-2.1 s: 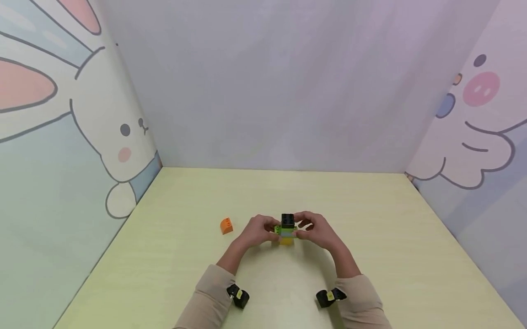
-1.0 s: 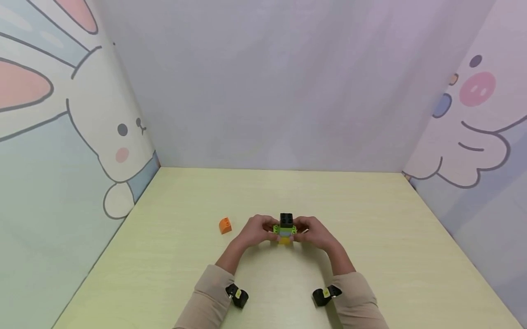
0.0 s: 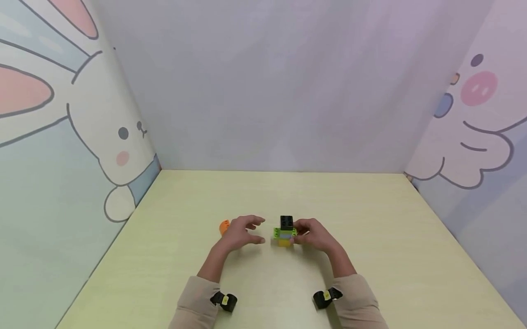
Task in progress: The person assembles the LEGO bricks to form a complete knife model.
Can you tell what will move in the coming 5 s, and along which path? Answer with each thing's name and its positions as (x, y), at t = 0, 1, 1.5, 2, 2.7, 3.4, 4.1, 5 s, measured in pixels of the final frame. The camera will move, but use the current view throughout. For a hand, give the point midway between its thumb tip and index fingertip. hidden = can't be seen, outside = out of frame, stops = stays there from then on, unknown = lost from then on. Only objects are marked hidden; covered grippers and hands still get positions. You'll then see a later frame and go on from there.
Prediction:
orange curved LEGO brick: (224, 226) (224, 226) (224, 226) (225, 227) (226, 227) (229, 224) (249, 213) (274, 212)
left hand: (264, 233) (234, 220) (226, 224) (226, 228) (224, 230) (227, 227) (246, 216) (273, 215)

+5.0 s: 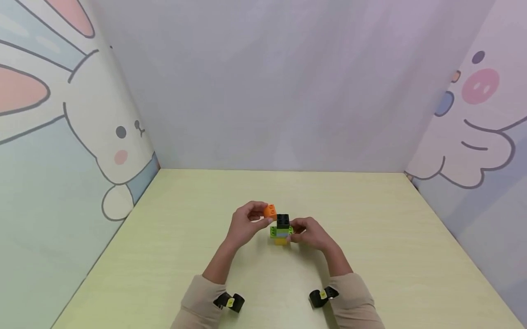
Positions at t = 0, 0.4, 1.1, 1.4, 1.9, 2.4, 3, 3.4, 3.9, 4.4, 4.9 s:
orange curved LEGO brick: (270, 212) (277, 210) (283, 213) stops
left hand: (270, 214) (276, 213) (283, 216) stops

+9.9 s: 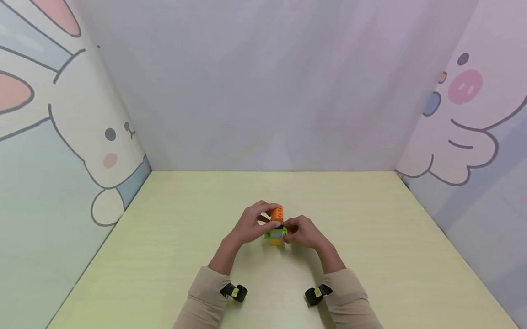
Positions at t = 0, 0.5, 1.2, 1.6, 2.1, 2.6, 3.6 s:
black square LEGO brick: (279, 227) (279, 227) (279, 227) (279, 227) (279, 227) (279, 224) (275, 207)
orange curved LEGO brick: (278, 214) (277, 214) (277, 214) (278, 215) (278, 215) (277, 213) (275, 197)
green, blue and yellow LEGO assembly: (276, 235) (276, 235) (276, 235) (276, 235) (276, 234) (277, 234) (275, 224)
left hand: (280, 218) (281, 218) (279, 220) (280, 221) (279, 220) (277, 217) (271, 208)
right hand: (281, 238) (282, 237) (281, 237) (281, 237) (281, 237) (281, 235) (280, 221)

